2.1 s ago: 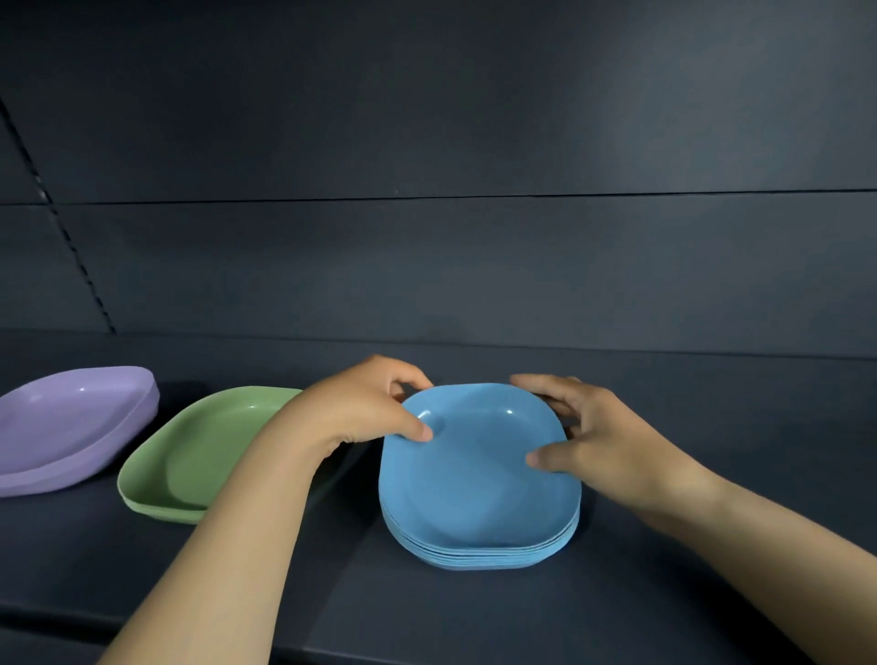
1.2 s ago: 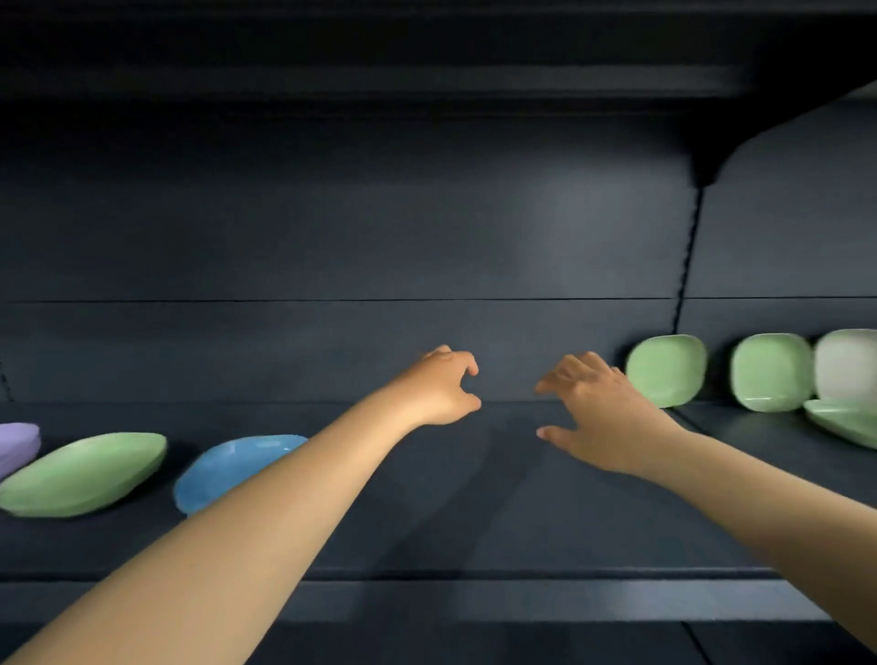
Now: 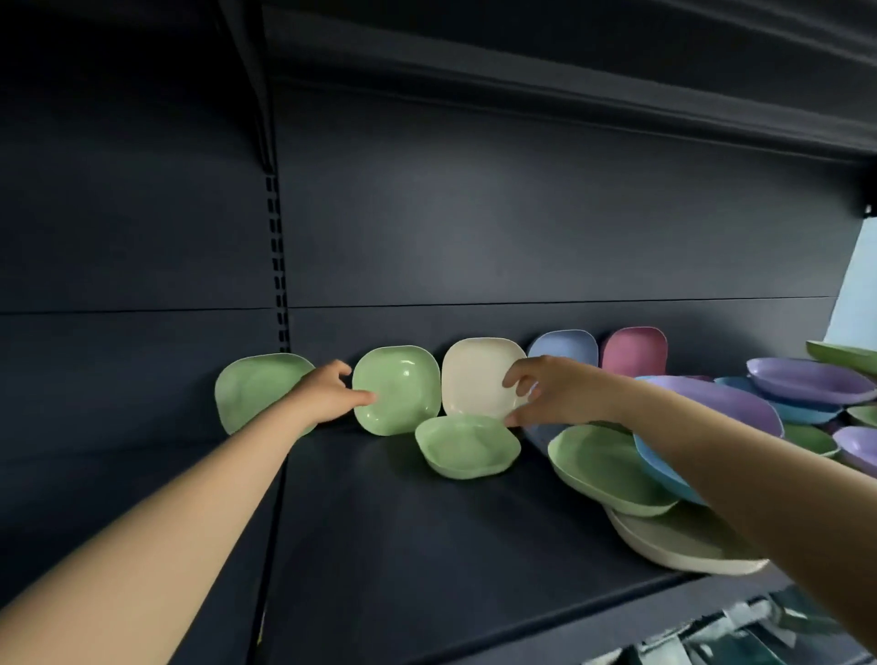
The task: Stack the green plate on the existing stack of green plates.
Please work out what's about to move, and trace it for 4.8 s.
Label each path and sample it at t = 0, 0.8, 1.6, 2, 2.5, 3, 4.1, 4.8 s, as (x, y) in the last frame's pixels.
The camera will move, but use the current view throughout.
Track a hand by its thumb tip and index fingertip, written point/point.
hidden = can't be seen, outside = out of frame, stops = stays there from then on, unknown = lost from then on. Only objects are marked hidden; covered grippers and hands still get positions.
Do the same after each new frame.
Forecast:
green square plate: (397, 389) (394, 408) (141, 430) outside hidden hidden outside hidden
green square plate: (467, 446) (471, 464) (309, 435) outside outside outside outside outside
left hand: (377, 394)/(349, 373) (390, 411)/(367, 411) (120, 433)/(97, 424) outside unknown
right hand: (501, 422)/(501, 388) (484, 450)/(494, 429) (322, 408)/(317, 410) outside outside outside outside outside

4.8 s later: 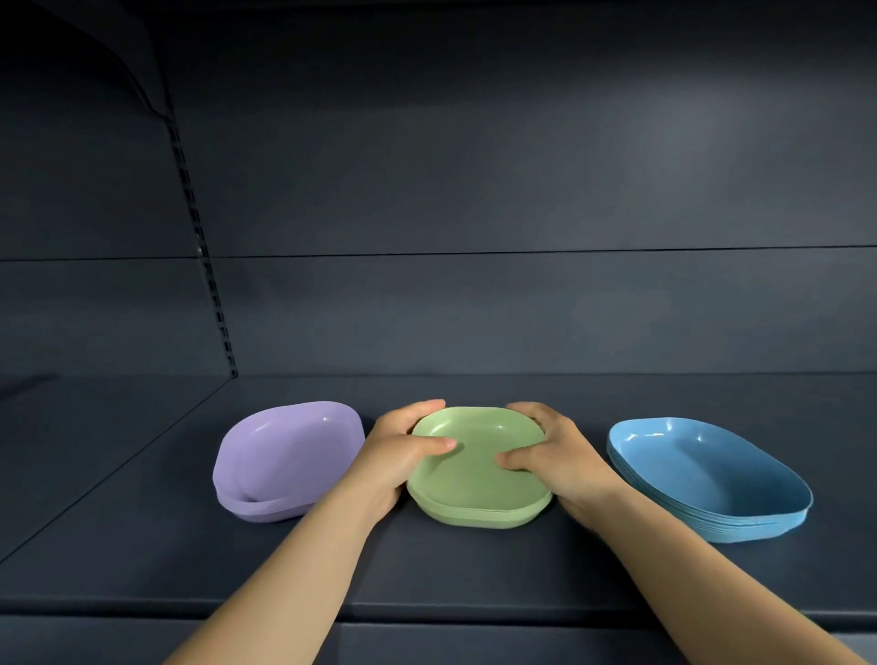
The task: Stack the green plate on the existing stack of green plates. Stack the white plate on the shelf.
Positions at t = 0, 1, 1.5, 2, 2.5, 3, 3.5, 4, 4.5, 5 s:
green square plate: (478, 462) (549, 478) stops
green square plate: outside outside outside outside outside outside outside outside outside (695, 378)
white square plate: outside outside outside outside outside outside outside outside outside (810, 318)
left hand: (453, 447)/(445, 402) (785, 391)/(728, 325) outside outside outside outside outside outside outside (676, 380)/(676, 386)
right hand: (497, 463)/(497, 415) outside outside outside outside outside outside outside outside (874, 296)/(827, 286)

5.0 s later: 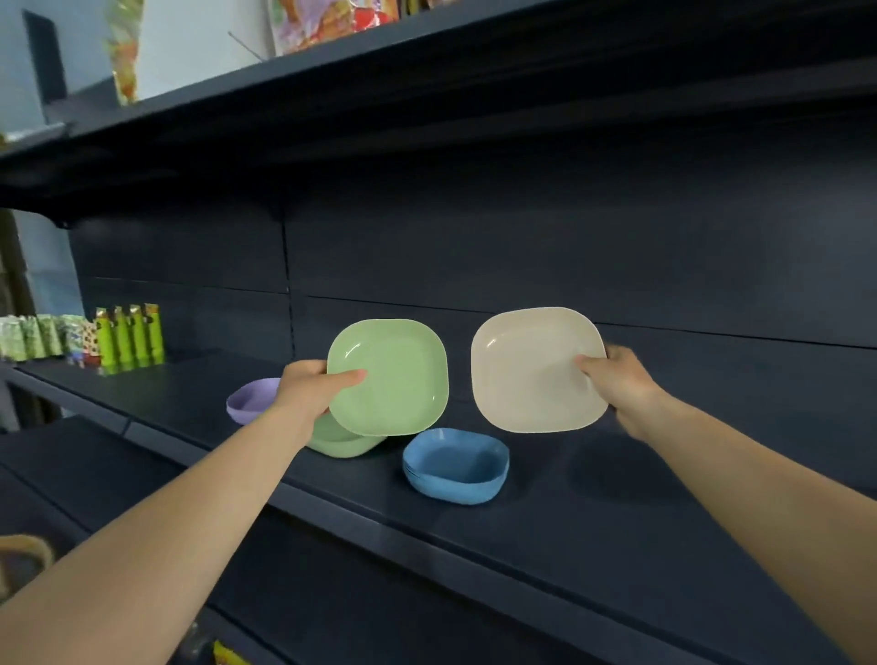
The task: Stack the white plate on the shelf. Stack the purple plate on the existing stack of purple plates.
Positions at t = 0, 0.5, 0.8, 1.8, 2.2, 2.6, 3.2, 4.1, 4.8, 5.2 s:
green square plate: (388, 377) (345, 392) (346, 414) (342, 424) stops
white square plate: (539, 370) (473, 361) (472, 368) (530, 386) (616, 475) (620, 513) stops
left hand: (367, 373)/(357, 373) (329, 387)/(323, 386) (335, 411)/(319, 401) (488, 377)/(483, 356) (589, 447)/(578, 426) (595, 501)/(588, 471) (632, 473)/(610, 426) unknown
right hand: (582, 361)/(572, 352) (498, 354)/(502, 352) (493, 363)/(497, 363) (568, 378)/(566, 373) (650, 467)/(653, 443) (647, 531)/(652, 470) (696, 502)/(725, 464) unknown

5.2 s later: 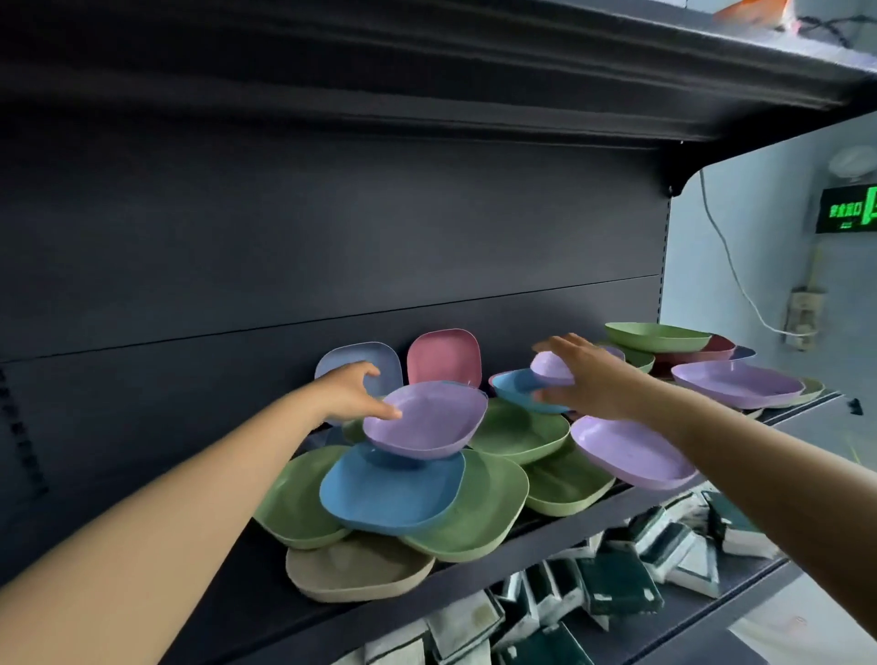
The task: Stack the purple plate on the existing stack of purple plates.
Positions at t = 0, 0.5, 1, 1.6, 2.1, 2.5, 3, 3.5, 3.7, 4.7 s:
purple square plate: (426, 418) (433, 420) (439, 399) (446, 373) (382, 354) (133, 427) hidden hidden hidden hidden
purple square plate: (559, 366) (577, 369) (568, 372) (558, 379) (479, 323) (298, 355) outside hidden hidden hidden
left hand: (402, 412)/(375, 372) (419, 427)/(382, 423) (394, 398)/(387, 403) (395, 380)/(397, 384) (331, 374)/(322, 373) (58, 461)/(74, 446) unknown
right hand: (529, 393)/(529, 343) (563, 366)/(549, 334) (552, 373)/(535, 347) (538, 348)/(547, 354) (491, 304)/(486, 309) (331, 340)/(331, 340) outside unknown

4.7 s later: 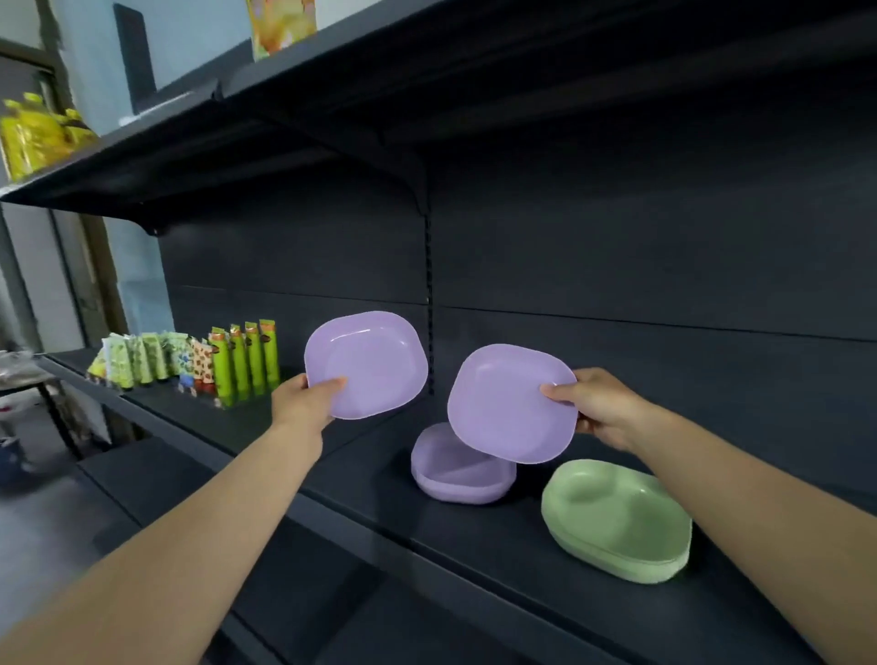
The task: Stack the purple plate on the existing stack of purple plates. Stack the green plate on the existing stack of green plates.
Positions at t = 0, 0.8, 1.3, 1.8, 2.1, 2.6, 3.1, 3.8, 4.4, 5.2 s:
purple square plate: (366, 363) (401, 393) (453, 426) (464, 431) (466, 457) stops
purple square plate: (513, 403) (465, 451) (499, 476) (499, 476) hidden hidden hidden hidden hidden hidden
left hand: (344, 381)/(336, 375) (387, 408)/(381, 403) (434, 415)/(424, 416) (439, 432)/(432, 434) (439, 459)/(421, 419) (516, 405)/(496, 366) outside unknown
right hand: (543, 390)/(538, 391) (494, 450)/(504, 437) (482, 389)/(480, 385) (490, 425)/(486, 412) (495, 453)/(485, 432) (582, 413)/(590, 384) outside unknown

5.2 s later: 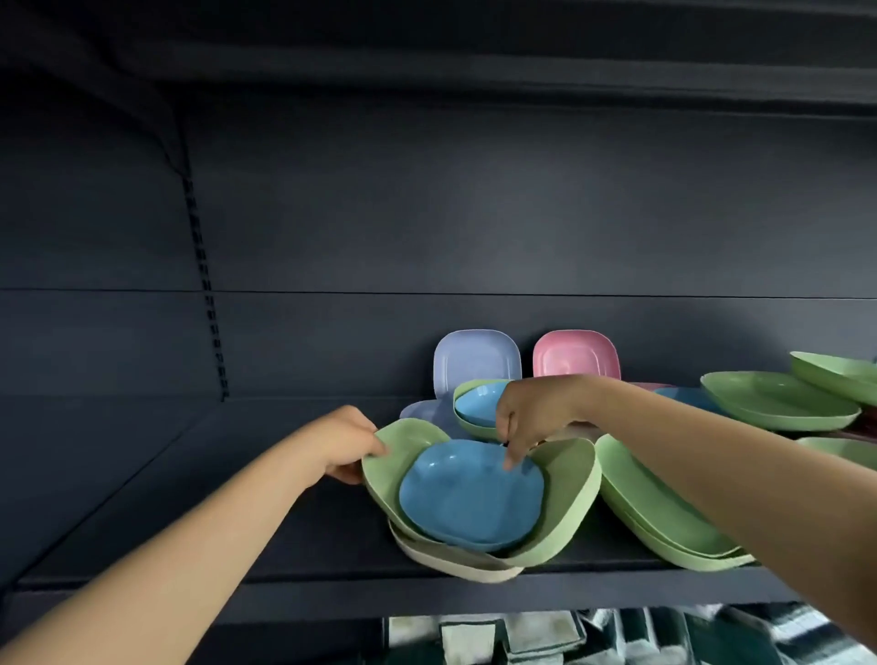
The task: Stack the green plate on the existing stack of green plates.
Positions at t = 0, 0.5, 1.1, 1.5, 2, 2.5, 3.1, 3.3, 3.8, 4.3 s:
green square plate: (397, 459) (398, 442) (358, 393) (144, 376) outside outside outside outside outside outside
blue square plate: (471, 494) (464, 465) (448, 390) (295, 363) outside outside outside outside outside outside
left hand: (381, 452)/(383, 458) (374, 428)/(383, 433) (322, 395)/(330, 397) (113, 398)/(119, 394) outside outside outside outside outside outside
right hand: (501, 466)/(518, 451) (506, 440)/(521, 440) (471, 374)/(468, 376) (315, 354)/(322, 353) outside outside outside outside outside outside

